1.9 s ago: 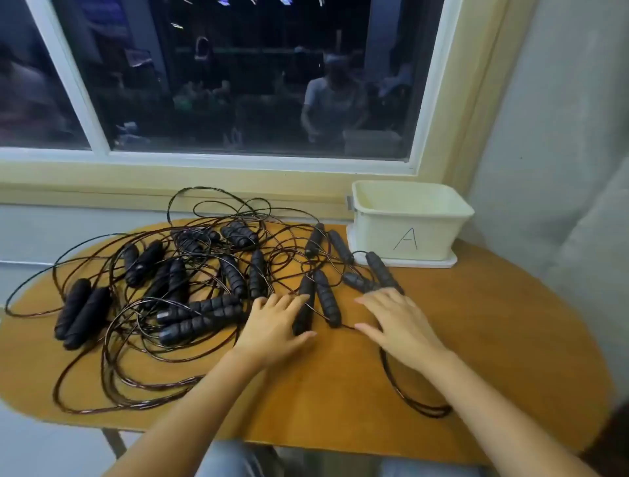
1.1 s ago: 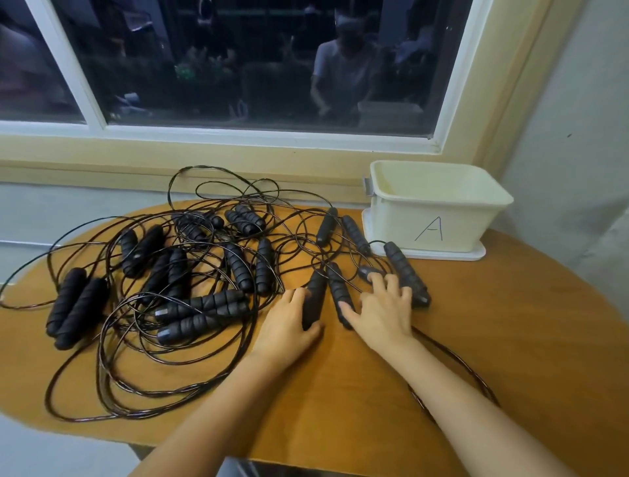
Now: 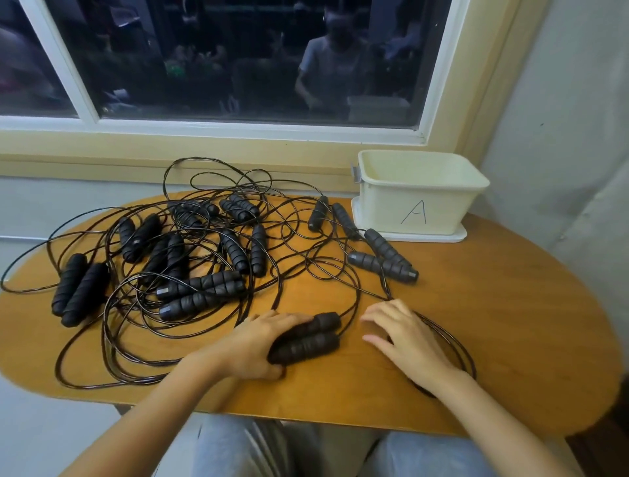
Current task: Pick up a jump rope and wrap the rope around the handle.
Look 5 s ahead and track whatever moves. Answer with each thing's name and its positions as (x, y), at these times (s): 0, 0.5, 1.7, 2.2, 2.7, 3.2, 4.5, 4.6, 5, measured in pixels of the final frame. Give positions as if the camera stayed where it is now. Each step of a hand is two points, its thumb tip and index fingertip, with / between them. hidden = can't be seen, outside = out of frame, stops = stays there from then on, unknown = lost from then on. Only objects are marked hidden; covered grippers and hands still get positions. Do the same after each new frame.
black jump rope with foam handles: (303, 338) (306, 337) (327, 314) (320, 315) (320, 318) (323, 321) (325, 317) stops
left hand: (288, 368)/(313, 311) (296, 367)/(313, 312) (319, 328)/(322, 286) (313, 336)/(315, 306) (312, 327)/(317, 303) (330, 352)/(316, 308) (317, 331)/(319, 298) (321, 322)/(320, 299) (335, 361)/(319, 300)
right hand: (365, 335)/(359, 315) (346, 334)/(349, 331) (394, 325)/(411, 335) (386, 344)/(398, 345) (329, 379)/(349, 382) (313, 393)/(318, 377) (366, 381)/(377, 389) (340, 396)/(358, 399) (312, 406)/(319, 380)

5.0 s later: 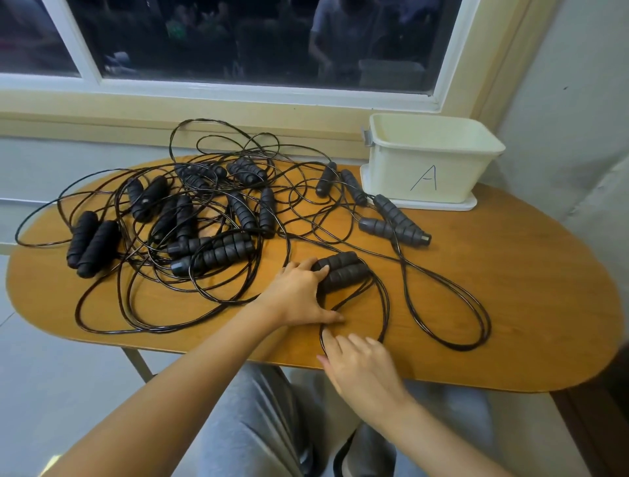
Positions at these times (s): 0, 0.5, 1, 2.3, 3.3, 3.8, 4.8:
black jump rope with foam handles: (335, 274) (333, 273) (337, 267) (349, 224) (335, 215) (321, 221) (336, 220)
left hand: (341, 316)/(327, 260) (321, 293)/(326, 256) (324, 282)/(325, 244) (338, 249)/(328, 197) (336, 232)/(329, 200) (321, 237)/(321, 199) (345, 241)/(315, 203)
right hand: (318, 354)/(325, 333) (383, 327)/(385, 323) (394, 299)/(395, 302) (348, 258)/(340, 265) (372, 280)/(378, 288) (397, 238)/(406, 261) (350, 269)/(348, 266)

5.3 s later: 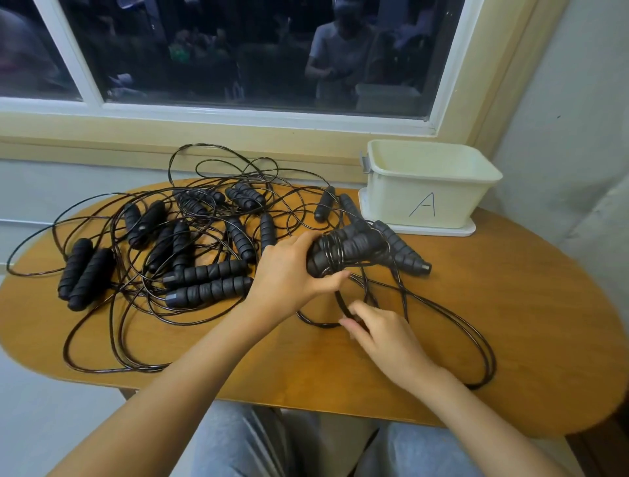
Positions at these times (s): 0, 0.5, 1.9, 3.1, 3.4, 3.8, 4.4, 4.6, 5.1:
black jump rope with foam handles: (342, 249) (323, 246) (337, 259) (372, 272) (367, 275) (364, 278) (376, 276) (374, 283) (370, 244)
left hand: (352, 268)/(327, 235) (328, 264)/(312, 229) (339, 288)/(324, 240) (350, 281)/(347, 257) (350, 284)/(349, 264) (362, 284)/(349, 269) (358, 289)/(348, 258) (363, 287)/(359, 264) (358, 248)/(357, 221)
right hand: (339, 320)/(343, 321) (396, 292)/(412, 313) (337, 285)/(344, 279) (391, 275)/(376, 266) (384, 278)/(374, 264) (360, 287)/(371, 248) (366, 304)/(386, 253) (365, 303)/(377, 257) (357, 259)/(369, 229)

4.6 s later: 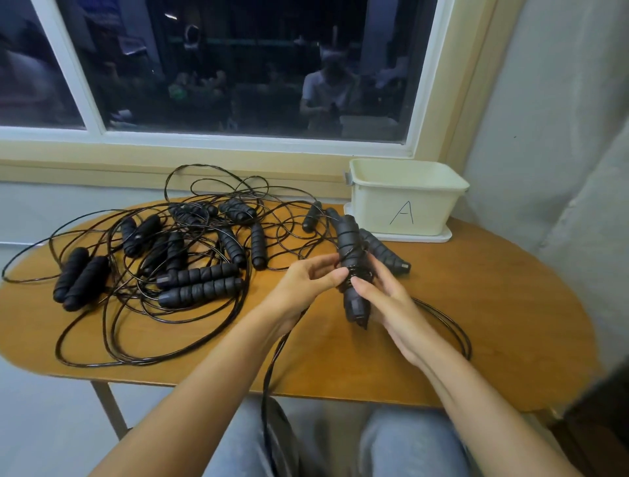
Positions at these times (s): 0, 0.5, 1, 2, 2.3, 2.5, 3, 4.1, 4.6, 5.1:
black jump rope with foam handles: (354, 269) (352, 241) (347, 247) (343, 246) (347, 247) (353, 246) (352, 247) (348, 246) stops
left hand: (344, 274)/(341, 256) (341, 246)/(339, 222) (332, 249)/(326, 227) (330, 248)/(327, 232) (337, 249)/(330, 235) (340, 254)/(338, 232) (335, 248)/(335, 231) (334, 250)/(331, 232) (331, 245)/(329, 228) (336, 247)/(326, 226)
right hand: (343, 280)/(356, 248) (339, 254)/(350, 229) (346, 258)/(348, 235) (355, 253)/(361, 226) (336, 257)/(357, 229) (332, 262)/(359, 230) (336, 260)/(363, 230) (340, 255)/(347, 233) (348, 249)/(346, 235) (355, 246)/(360, 225)

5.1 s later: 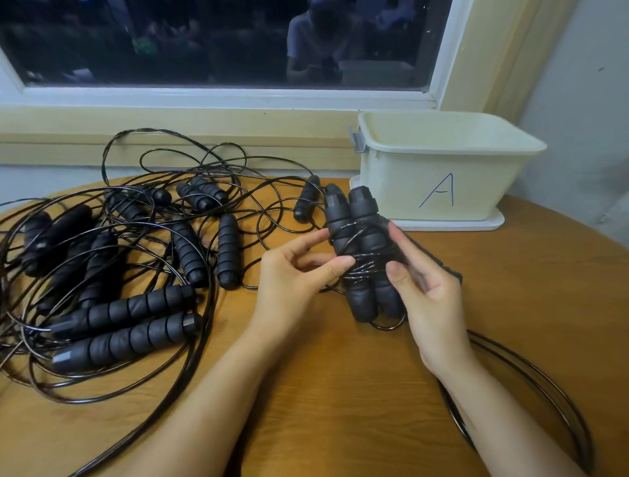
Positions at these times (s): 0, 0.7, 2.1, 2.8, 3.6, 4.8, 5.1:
black jump rope with foam handles: (363, 255) (375, 258) (358, 254) (366, 254) (361, 247) (387, 248) (381, 250)
left hand: (349, 262)/(332, 225) (361, 278)/(344, 233) (352, 261)/(336, 228) (346, 260)/(338, 228) (341, 253)/(336, 229) (358, 274)/(354, 230) (347, 262)/(346, 226)
right hand: (383, 262)/(389, 222) (341, 296)/(405, 217) (338, 300)/(363, 232) (347, 287)/(373, 226) (375, 265)/(388, 221) (353, 283)/(404, 219) (353, 282)/(390, 220)

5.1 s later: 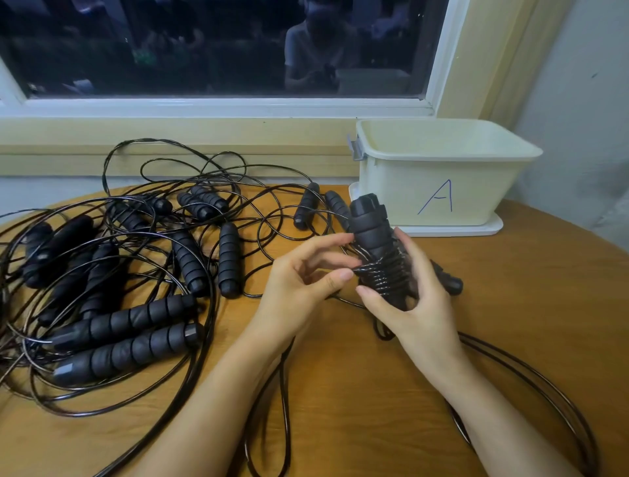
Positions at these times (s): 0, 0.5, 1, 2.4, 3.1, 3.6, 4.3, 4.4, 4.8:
black jump rope with foam handles: (381, 258) (366, 263) (362, 266) (366, 265) (363, 268) (370, 265) (367, 271) (366, 271) (373, 271)
left hand: (348, 270)/(347, 234) (348, 271)/(341, 230) (355, 274)/(338, 230) (342, 268)/(336, 229) (352, 278)/(339, 245) (357, 285)/(351, 242) (337, 269)/(344, 246) (335, 269)/(347, 252) (352, 280)/(358, 251)
right hand: (354, 289)/(389, 227) (364, 286)/(366, 245) (344, 295)/(378, 229) (375, 277)/(383, 231) (379, 274)/(389, 230) (346, 301)/(399, 229) (342, 300)/(381, 230) (343, 299)/(382, 229) (345, 307)/(387, 237)

